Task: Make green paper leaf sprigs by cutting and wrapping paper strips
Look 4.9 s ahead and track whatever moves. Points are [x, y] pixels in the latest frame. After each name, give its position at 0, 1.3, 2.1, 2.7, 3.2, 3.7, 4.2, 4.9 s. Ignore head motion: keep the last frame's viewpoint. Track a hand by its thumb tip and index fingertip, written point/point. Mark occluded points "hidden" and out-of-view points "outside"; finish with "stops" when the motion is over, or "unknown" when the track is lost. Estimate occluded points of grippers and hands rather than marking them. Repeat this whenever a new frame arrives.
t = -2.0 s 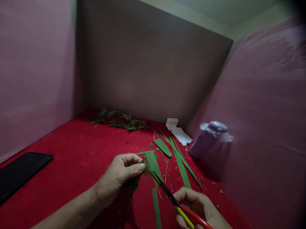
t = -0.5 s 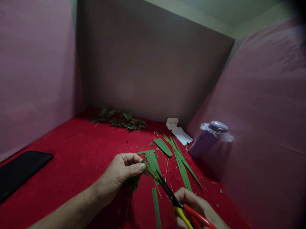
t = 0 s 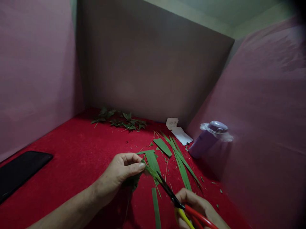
left hand: [146, 164]/[143, 170] [147, 166]/[142, 170] [147, 166]/[143, 171] [149, 169]/[144, 173] [148, 170]/[144, 174] [148, 170]/[144, 174] [149, 170]/[144, 175] [149, 173]/[146, 178]

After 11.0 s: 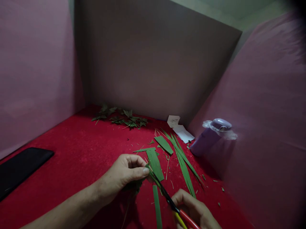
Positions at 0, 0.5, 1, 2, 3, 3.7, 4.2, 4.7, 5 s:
scissors with red and yellow handles: hidden hidden [181, 193] [161, 156] [166, 157] stops
green leaf sprig: [139, 182] [139, 182] [140, 180] [136, 174] [137, 176] [144, 178] [145, 182] [143, 183] [142, 183]
left hand: [151, 171]/[147, 174] [152, 171]/[147, 174] [151, 168]/[146, 173] [146, 160]/[142, 165] [148, 163]/[145, 170] [150, 170]/[146, 171] stops

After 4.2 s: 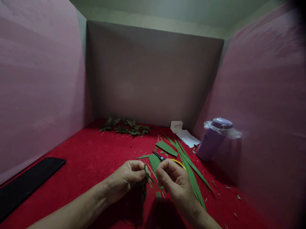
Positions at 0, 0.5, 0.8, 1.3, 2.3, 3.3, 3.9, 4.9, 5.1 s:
left hand: [149, 172]/[148, 175] [148, 173]/[147, 175] [148, 173]/[147, 175] [148, 172]/[146, 176] [150, 172]/[147, 178] [151, 179]/[150, 182] [152, 175]/[151, 181] [152, 176]/[148, 182] [151, 173]/[147, 179]
right hand: [157, 169]/[160, 178] [157, 168]/[159, 177] [158, 168]/[159, 177] [163, 165]/[162, 169] [157, 177]/[153, 181] [155, 176]/[155, 179] [155, 173]/[156, 179] [157, 173]/[155, 178] [157, 171]/[157, 180]

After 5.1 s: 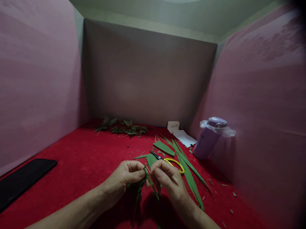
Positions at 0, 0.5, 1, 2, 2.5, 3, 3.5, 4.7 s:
green leaf sprig: [142, 183] [140, 181] [140, 182] [141, 188] [141, 190] [141, 187] [141, 182] [143, 178]
left hand: [149, 172]/[145, 178] [148, 170]/[146, 176] [148, 171]/[143, 171] [148, 176]/[144, 177] [149, 177]/[148, 181] [150, 176]/[148, 179] [149, 173]/[148, 177] [149, 177]/[151, 181]
right hand: [154, 169]/[154, 179] [149, 172]/[149, 180] [150, 175]/[149, 181] [151, 176]/[149, 181] [152, 174]/[149, 179] [153, 171]/[152, 173] [154, 163]/[150, 169] [151, 173]/[153, 175]

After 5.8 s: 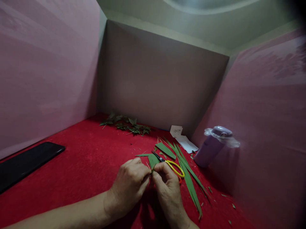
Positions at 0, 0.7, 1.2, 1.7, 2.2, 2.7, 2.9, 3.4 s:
left hand: [147, 174]/[147, 181] [154, 173]/[155, 180] [157, 178]/[157, 184] [156, 177]/[155, 182] [153, 175]/[151, 172] stops
right hand: [154, 172]/[154, 176] [160, 161]/[155, 163] [156, 165]/[155, 170] [157, 164]/[158, 169] [155, 167]/[156, 168] [156, 167]/[155, 168] [156, 169]/[154, 172] [156, 169]/[154, 172]

